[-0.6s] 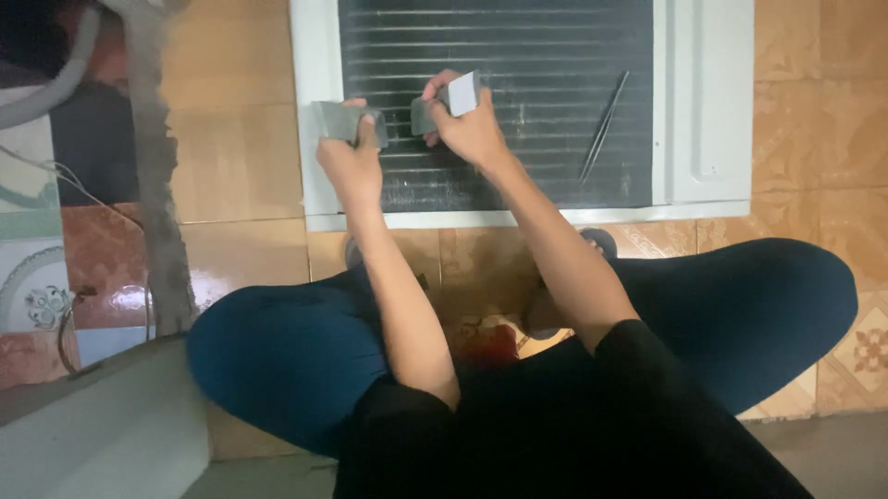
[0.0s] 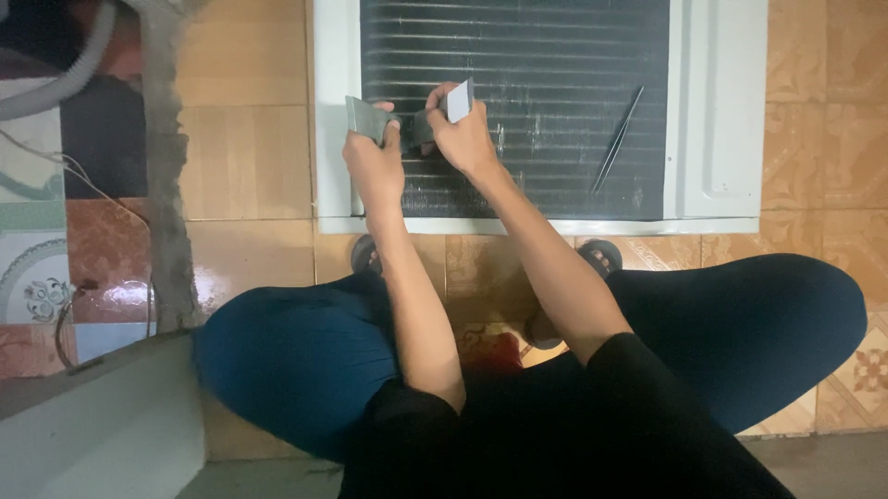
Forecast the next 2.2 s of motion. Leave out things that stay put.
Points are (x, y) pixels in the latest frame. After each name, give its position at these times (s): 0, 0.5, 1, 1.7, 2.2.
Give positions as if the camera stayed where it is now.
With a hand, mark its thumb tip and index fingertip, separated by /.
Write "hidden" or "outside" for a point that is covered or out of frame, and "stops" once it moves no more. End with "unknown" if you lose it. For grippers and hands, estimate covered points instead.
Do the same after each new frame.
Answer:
gray plastic bracket: (370, 121) (371, 120) (371, 120) (367, 119) (403, 123)
gray plastic bracket with white adhesive pad: (450, 109) (449, 110) (442, 107) (425, 100) (475, 138)
left hand: (393, 131)/(392, 109) (393, 128)/(394, 110) (394, 131)/(393, 112) (392, 127)/(387, 114) (421, 133)/(423, 124)
right hand: (435, 114)/(427, 108) (438, 115)/(429, 109) (431, 114)/(425, 110) (416, 122)/(411, 117) (455, 148)/(456, 138)

